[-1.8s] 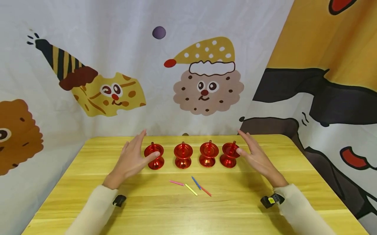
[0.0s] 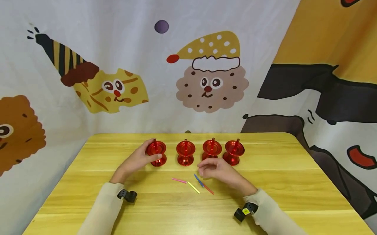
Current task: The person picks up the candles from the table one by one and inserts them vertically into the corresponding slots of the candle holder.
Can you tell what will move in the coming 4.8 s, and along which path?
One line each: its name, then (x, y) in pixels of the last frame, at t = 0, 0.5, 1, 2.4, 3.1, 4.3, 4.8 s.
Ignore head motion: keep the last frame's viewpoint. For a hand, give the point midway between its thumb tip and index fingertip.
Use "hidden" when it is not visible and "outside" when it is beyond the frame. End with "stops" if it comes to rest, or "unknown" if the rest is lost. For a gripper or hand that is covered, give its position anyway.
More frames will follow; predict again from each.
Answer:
blue candle: (199, 180) (199, 180) (198, 180) (197, 175) (187, 165) (166, 142) (162, 136)
right hand: (201, 172) (201, 180) (200, 183) (199, 180) (190, 171) (167, 148) (162, 141)

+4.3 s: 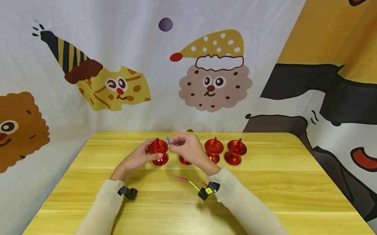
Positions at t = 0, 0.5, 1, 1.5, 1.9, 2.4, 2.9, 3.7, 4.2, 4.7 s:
blue candle: (168, 141) (164, 134) (163, 132) (159, 132) (158, 133) (157, 135) stops
right hand: (169, 147) (165, 139) (162, 137) (158, 135) (158, 136) (157, 138) (156, 138) (156, 139) (157, 139) (164, 142)

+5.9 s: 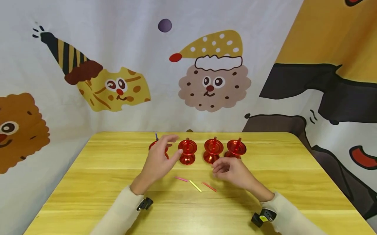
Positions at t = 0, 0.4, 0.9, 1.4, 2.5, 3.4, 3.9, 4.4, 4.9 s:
red candle: (209, 187) (209, 187) (209, 187) (208, 187) (209, 182) (206, 174) (203, 166) (195, 151) (191, 135)
left hand: (181, 144) (185, 146) stops
right hand: (215, 173) (212, 183) (212, 189) (212, 190) (213, 187) (208, 177) (204, 169) (195, 156) (190, 140)

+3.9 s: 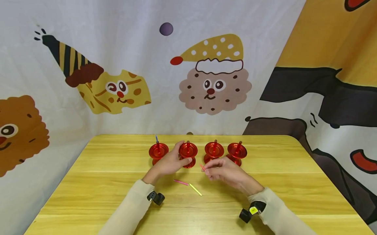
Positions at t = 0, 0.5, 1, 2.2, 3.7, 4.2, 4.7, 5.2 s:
red candle: (204, 169) (195, 154) (191, 137) (189, 136) (188, 136) stops
right hand: (205, 172) (196, 159) (190, 143) (188, 138) (188, 139) (188, 140) (188, 140) (191, 148)

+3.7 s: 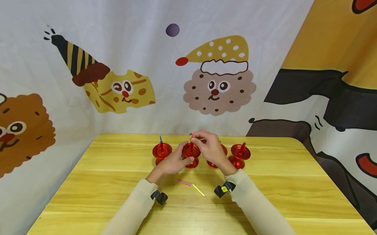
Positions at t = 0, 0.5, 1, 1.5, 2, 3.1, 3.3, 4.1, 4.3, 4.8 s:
yellow candle: (199, 190) (199, 190) (199, 190) (199, 190) (199, 190) (199, 186) (200, 186) (215, 186) stops
left hand: (191, 149) (192, 149) (192, 149) (192, 150) (190, 150) (188, 154) (189, 161) (215, 157) (216, 153) (218, 151)
right hand: (192, 139) (192, 140) (192, 141) (195, 149) (199, 179) (205, 192) (207, 192) (222, 191) stops

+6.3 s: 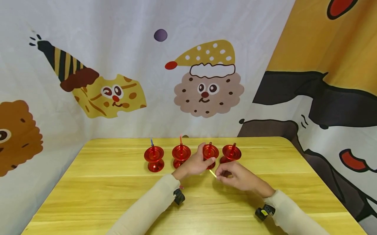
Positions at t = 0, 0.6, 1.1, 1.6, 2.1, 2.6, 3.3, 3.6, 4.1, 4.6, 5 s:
yellow candle: (214, 174) (215, 146) (214, 135) (213, 137) stops
right hand: (218, 180) (216, 151) (214, 139) (212, 141) stops

